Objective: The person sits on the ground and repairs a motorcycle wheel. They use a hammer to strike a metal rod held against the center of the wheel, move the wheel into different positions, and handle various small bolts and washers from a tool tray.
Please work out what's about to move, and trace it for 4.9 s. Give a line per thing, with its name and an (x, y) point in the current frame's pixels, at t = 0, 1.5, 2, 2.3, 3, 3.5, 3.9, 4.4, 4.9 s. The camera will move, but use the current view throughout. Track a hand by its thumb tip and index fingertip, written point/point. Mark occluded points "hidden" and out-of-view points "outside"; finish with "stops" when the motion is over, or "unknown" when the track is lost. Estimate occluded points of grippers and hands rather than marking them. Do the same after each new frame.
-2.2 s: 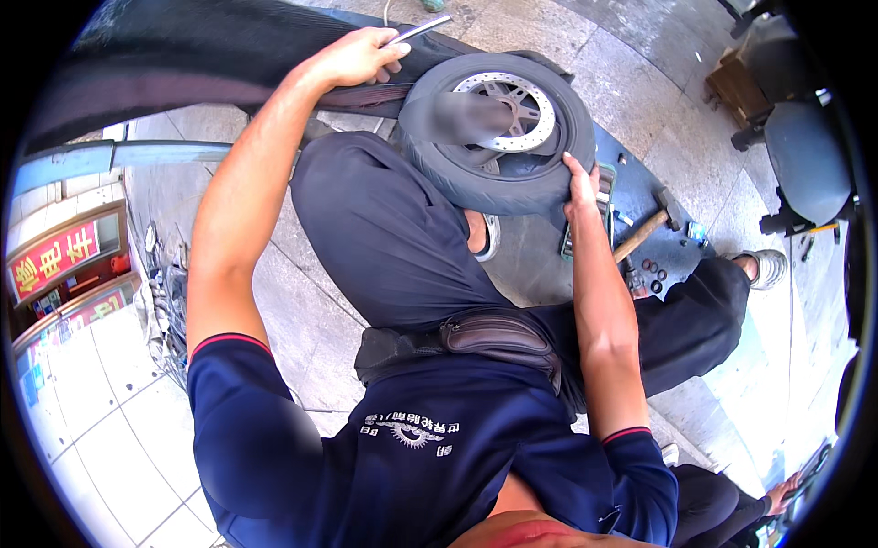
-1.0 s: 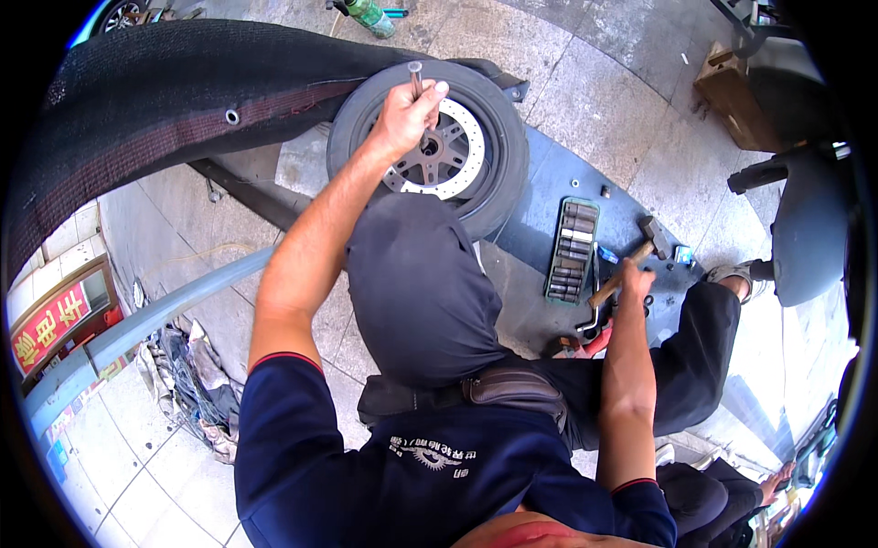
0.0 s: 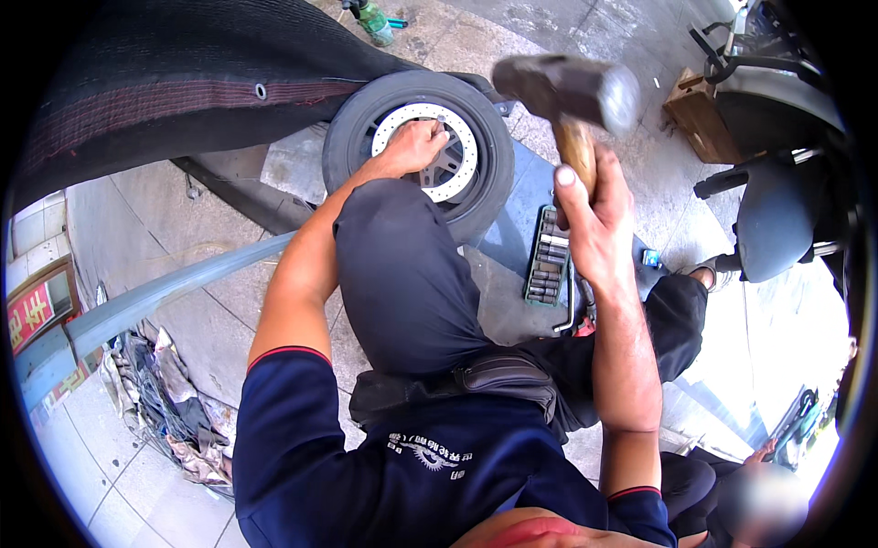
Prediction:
metal rod: (438, 129) (447, 135) (450, 115) (438, 130) (462, 135) (449, 128) (438, 128) (462, 119) (462, 123)
wooden-handled hammer: (573, 130) (512, 118) (539, 123) (594, 111) (595, 118) (567, 127) (572, 76) (552, 148) (558, 141)
left hand: (444, 135)/(435, 140) (457, 134)/(445, 137) (457, 120)/(446, 122) (450, 133)/(442, 139) (465, 141)/(454, 143) (455, 136)/(444, 141) (451, 137)/(442, 143) (476, 128)/(467, 133) (475, 132)/(468, 142)
right hand: (554, 168)/(571, 148) (500, 143)/(516, 155) (521, 134)/(525, 147) (570, 126)/(570, 143) (566, 133)/(568, 138) (544, 152)/(558, 158) (544, 113)/(556, 135) (535, 174)/(547, 185) (542, 166)/(554, 177)

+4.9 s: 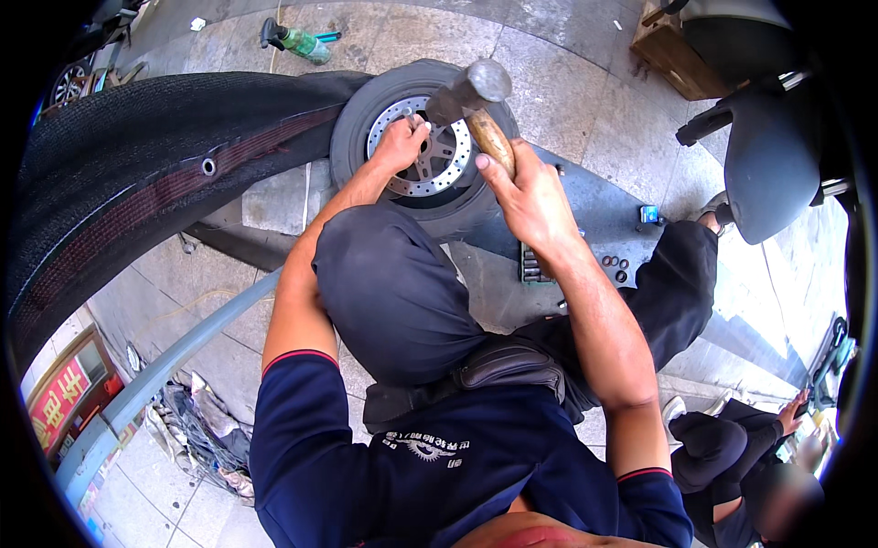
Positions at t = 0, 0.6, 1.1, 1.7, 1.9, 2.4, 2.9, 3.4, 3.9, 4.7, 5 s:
metal rod: (412, 121) (416, 123) (409, 125) (420, 126) (429, 116) (431, 120) (431, 118) (431, 116) (415, 107) (406, 99) (319, 157)
wooden-handled hammer: (484, 129) (407, 71) (410, 102) (366, 89) (412, 94) (420, 114) (425, 118) (357, 47) (377, 16) (467, 101) (574, 187)
left hand: (427, 126)/(423, 138) (430, 125)/(426, 131) (422, 124)/(420, 134) (434, 135)/(432, 140) (446, 129)/(443, 132) (438, 123)/(434, 129) (441, 122)/(439, 127) (436, 120)/(430, 125) (428, 109)/(424, 115) (419, 103)/(418, 112) (315, 126)/(340, 153)
right hand: (479, 159)/(502, 162) (421, 101)/(461, 91) (434, 127)/(474, 119) (386, 110)/(435, 78) (432, 122)/(465, 116) (440, 138)/(478, 132) (448, 141)/(482, 132) (405, 74)/(451, 54) (412, 60)/(466, 52) (477, 124)/(507, 129) (562, 200)/(566, 201)

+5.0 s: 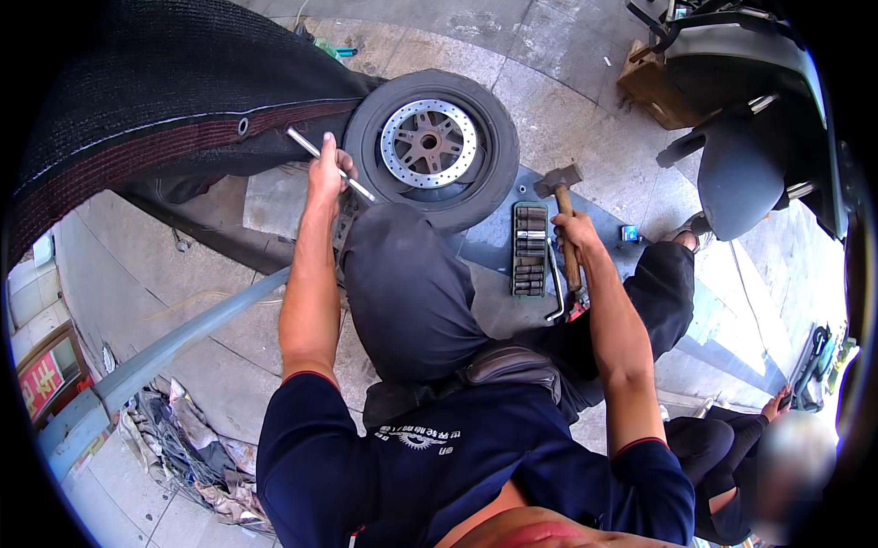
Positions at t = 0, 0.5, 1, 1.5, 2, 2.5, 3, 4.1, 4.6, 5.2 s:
motorcycle wheel with brake disc: (431, 149) (431, 149) (464, 140) (536, 117) (518, 192) (512, 205) (460, 204) (428, 193) stops
metal rod: (331, 164) (339, 192) (337, 195) (462, 89) (446, 122) (435, 144) (274, 127) hidden (411, 176) hidden
wooden-handled hammer: (564, 205) (577, 218) (580, 248) (580, 248) (580, 248) (580, 248) (580, 248) (575, 224) (563, 200) (483, 155)
black mesh shade net: (165, 96) (165, 96) (165, 96) (165, 96) (167, 165) (267, 83) stops
left hand: (330, 134)/(351, 163) (368, 192)/(362, 198) (373, 206)/(343, 175) (485, 103)/(484, 114) (431, 13)/(426, 24) (449, 154)/(457, 156) (278, 88)/(297, 101) (413, 162)/(414, 172) (427, 182)/(424, 183) (404, 146)/(403, 161)
right hand: (551, 218)/(555, 220) (575, 218)/(585, 212) (500, 171)/(525, 164) (542, 153)/(555, 88) (574, 172)/(599, 133) (574, 199)/(604, 166) (414, 230)/(445, 164) (564, 236)/(579, 227) (549, 217)/(552, 201) (481, 186)/(488, 169)

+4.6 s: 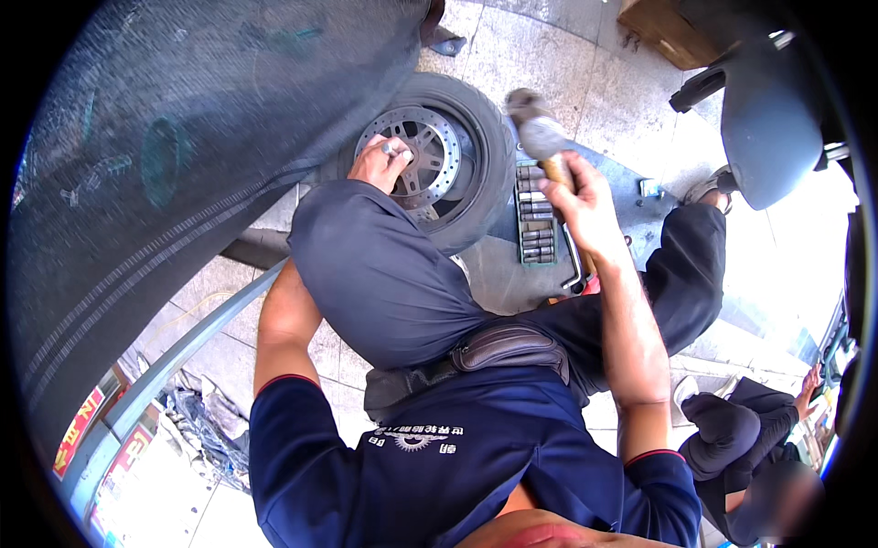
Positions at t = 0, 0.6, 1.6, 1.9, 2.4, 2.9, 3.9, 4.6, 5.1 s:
metal rod: (388, 151) hidden (347, 139) (338, 130) (342, 115) (348, 94) (386, 124) (395, 129) (401, 132)
wooden-handled hammer: (551, 162) (432, 125) (502, 151) (511, 180) (439, 138) (467, 151) (518, 179) (384, 132) (426, 111)
black mesh shade net: (192, 151) (192, 151) (192, 151) (192, 151) (203, 201) (113, 174) (136, 210) stops
left hand: (406, 155)/(405, 156) (370, 122)/(374, 138) (346, 106)/(348, 111) (339, 105)/(341, 133) (288, 133)/(298, 148) (282, 12)/(300, 38) (395, 114)/(402, 121) (414, 147)/(412, 135) (405, 138)/(405, 144)
right hand: (541, 182)/(545, 162) (439, 161)/(452, 137) (503, 177)/(516, 150) (508, 202)/(521, 176) (440, 155)/(449, 124) (353, 75)/(356, 62) (513, 201)/(528, 167) (402, 157)/(410, 117) (427, 134)/(448, 99)

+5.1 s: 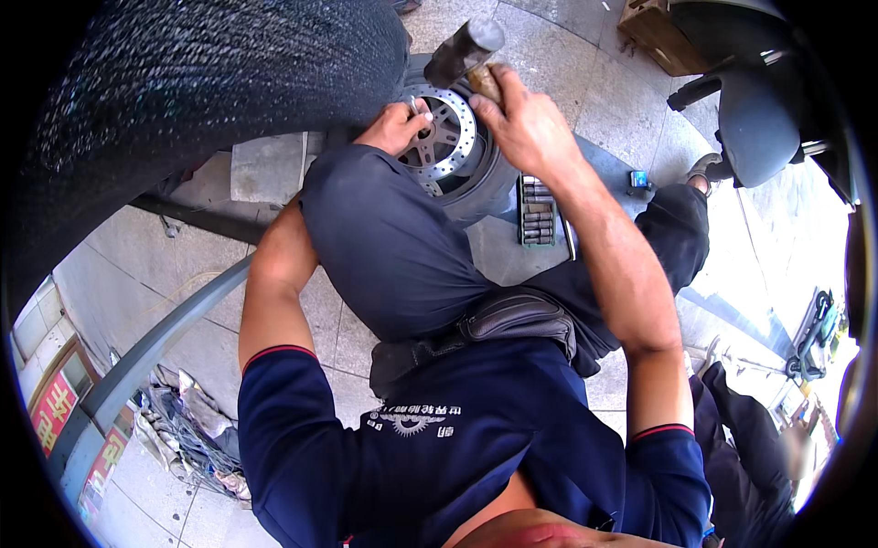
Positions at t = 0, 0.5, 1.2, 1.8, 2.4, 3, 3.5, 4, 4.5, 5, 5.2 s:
motorcycle wheel with brake disc: (434, 140) (434, 140) (434, 140) (434, 140) (434, 140) (434, 140) (432, 127) (476, 102) (452, 85) (421, 74) (398, 73)
metal rod: (414, 110) (417, 108) (420, 106) (421, 106) (363, 78) (475, 72) (538, 130) (578, 175) stops
wooden-handled hammer: (479, 78) (440, 98) (516, 43) (490, 19) (575, 135) (596, 194) stops
small round bearing: hidden hidden hidden hidden hidden hidden (519, 134) (519, 134) (519, 134) (509, 124) (556, 126)
left hand: (428, 111)/(426, 118) (434, 122)/(427, 122) (434, 109)/(430, 112) (427, 111)/(423, 111) (343, 48)/(357, 62) (501, 22)/(501, 44) (465, 190)/(460, 183) (477, 155)/(466, 128) (408, 6)/(417, 39) (402, 7)/(364, 0) (374, 9)/(340, 4)
right hand: (475, 99)/(492, 73) (444, 124)/(457, 89) (501, 74)/(524, 40) (452, 62)/(482, 16) (564, 143)/(578, 134) (526, 110)/(552, 72) (574, 199)/(582, 191) (541, 193)/(545, 179) (518, 175)/(525, 164) (503, 134)/(503, 126) (544, 144)/(550, 135)

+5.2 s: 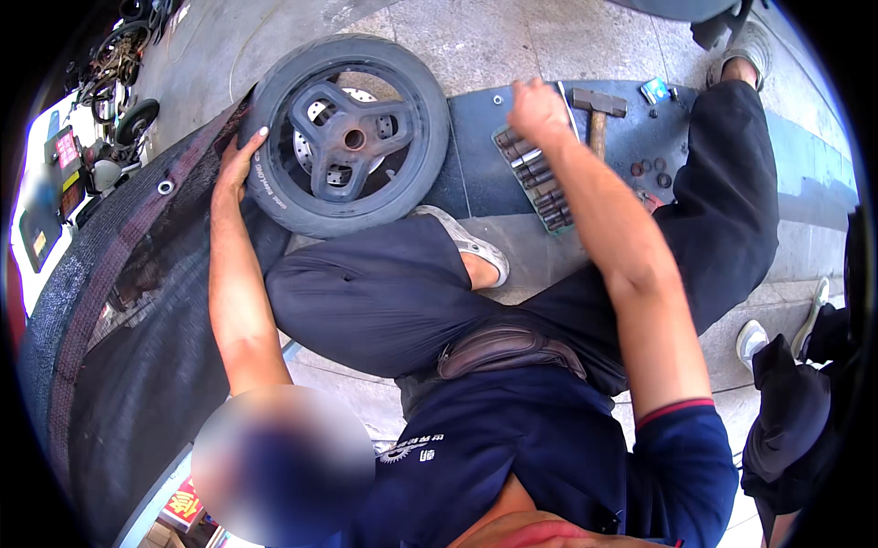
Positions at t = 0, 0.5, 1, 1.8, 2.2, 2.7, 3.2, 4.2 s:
motorcycle wheel with brake disc: (344, 137) (341, 129) (352, 119) (337, 131) (338, 132) (338, 130) (332, 133) (363, 130)
steel socket: hidden hidden (528, 155) (517, 143) (358, 135) (349, 130) (355, 137) hidden
small round bearing: (519, 86) (596, 122) (662, 164) (662, 164) (662, 164) (662, 164) (662, 164) hidden
left hand: (263, 130)/(255, 130) (273, 100)/(235, 100) (288, 77)/(251, 74) (256, 118)/(229, 124) (260, 114)/(234, 117) (258, 114)/(233, 117) (250, 120)/(229, 123) (250, 120)/(268, 112)
right hand: (517, 114)/(521, 98) (594, 134)/(589, 125) (522, 162)/(547, 147) (502, 146)/(518, 136) (369, 148)/(363, 133) (359, 147)/(354, 124) (373, 165)/(372, 133) (383, 50)/outside

